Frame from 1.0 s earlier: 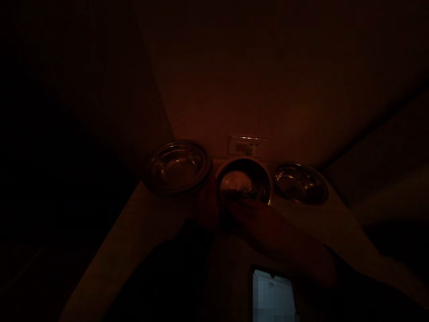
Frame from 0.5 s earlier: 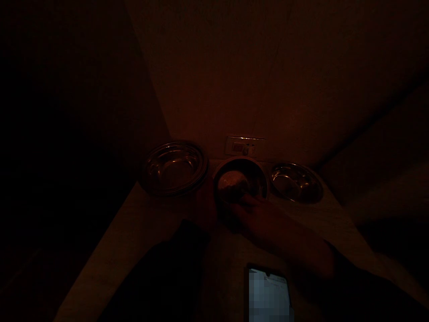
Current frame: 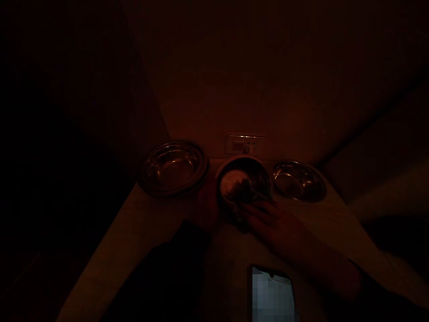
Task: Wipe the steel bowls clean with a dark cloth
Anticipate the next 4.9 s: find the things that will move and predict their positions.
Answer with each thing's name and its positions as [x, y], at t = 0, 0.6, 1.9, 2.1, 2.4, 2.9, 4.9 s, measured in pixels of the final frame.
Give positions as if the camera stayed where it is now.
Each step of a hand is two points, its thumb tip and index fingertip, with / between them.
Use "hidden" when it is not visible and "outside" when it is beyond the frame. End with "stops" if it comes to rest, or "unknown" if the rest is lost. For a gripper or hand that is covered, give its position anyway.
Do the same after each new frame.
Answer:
dark cloth: [243, 210] [235, 217] [257, 216] [256, 217] [251, 215] [242, 217] [239, 216]
right hand: [256, 223]/[238, 214] [241, 231]/[231, 220] [256, 224]/[253, 210] [257, 223]/[255, 215] [251, 226]/[247, 213] [250, 227]/[240, 219] [242, 231]/[234, 210]

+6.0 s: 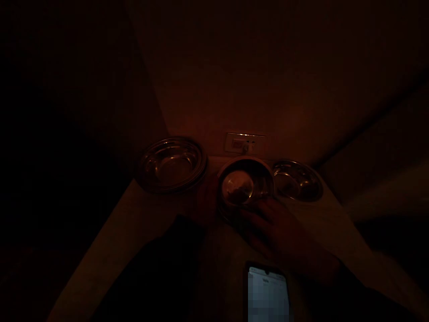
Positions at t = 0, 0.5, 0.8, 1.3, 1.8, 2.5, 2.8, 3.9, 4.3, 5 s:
dark cloth: [239, 215] [233, 213] [235, 215] [231, 214] [231, 215] [234, 216] [237, 217] [238, 219] [233, 217] [230, 213]
right hand: [248, 229]/[238, 212] [232, 227]/[224, 208] [240, 229]/[232, 211] [230, 226]/[223, 206] [230, 226]/[225, 207] [239, 231]/[229, 212] [239, 230]/[229, 213] [243, 231]/[233, 214] [239, 233]/[230, 213] [228, 227]/[222, 206]

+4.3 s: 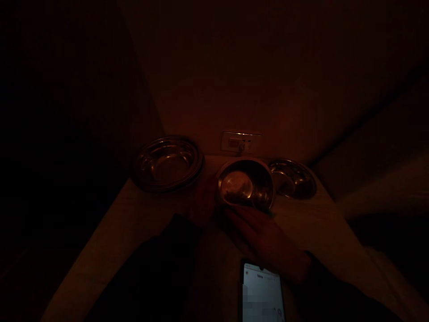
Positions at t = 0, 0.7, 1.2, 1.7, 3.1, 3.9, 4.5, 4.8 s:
right hand: [235, 231]/[225, 211] [224, 225]/[218, 204] [234, 229]/[226, 210] [227, 226]/[221, 207] [225, 228]/[220, 206] [238, 231]/[227, 213] [234, 228]/[226, 209] [232, 228]/[225, 211]

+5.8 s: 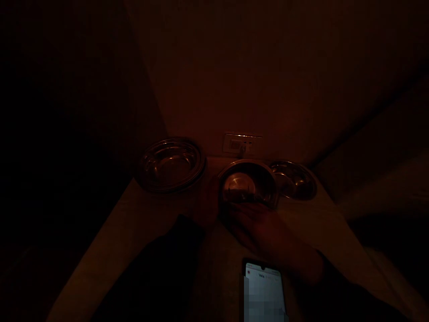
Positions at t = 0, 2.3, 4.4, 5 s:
right hand: [234, 226]/[225, 214] [242, 228]/[234, 214] [231, 222]/[225, 206] [228, 222]/[225, 203]

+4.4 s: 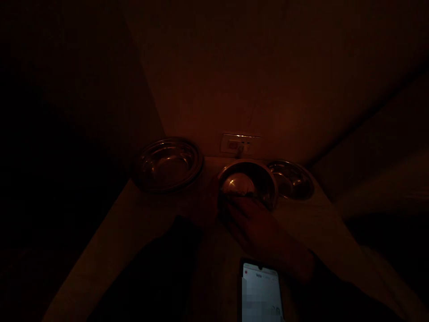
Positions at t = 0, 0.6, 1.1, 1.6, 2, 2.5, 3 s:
dark cloth: [229, 207] [228, 209] [240, 211] [230, 209] [228, 207] [236, 213] [228, 212]
left hand: [219, 189]/[222, 178] [215, 188]/[220, 178] [214, 178]/[227, 181] [214, 180]/[224, 179] [215, 189]/[218, 178] [219, 180]/[226, 181] [218, 178]/[227, 172]
right hand: [228, 222]/[222, 206] [226, 222]/[223, 203] [245, 228]/[231, 215] [230, 226]/[222, 207] [224, 223]/[221, 203] [239, 231]/[227, 215] [230, 225]/[226, 206]

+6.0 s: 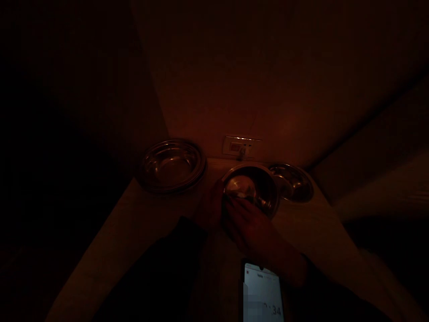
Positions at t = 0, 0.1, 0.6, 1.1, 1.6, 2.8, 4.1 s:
right hand: [227, 221]/[222, 203] [225, 221]/[221, 201] [234, 229]/[228, 212] [235, 228]/[227, 209] [225, 223]/[222, 202] [232, 225]/[227, 210] [233, 226]/[226, 212]

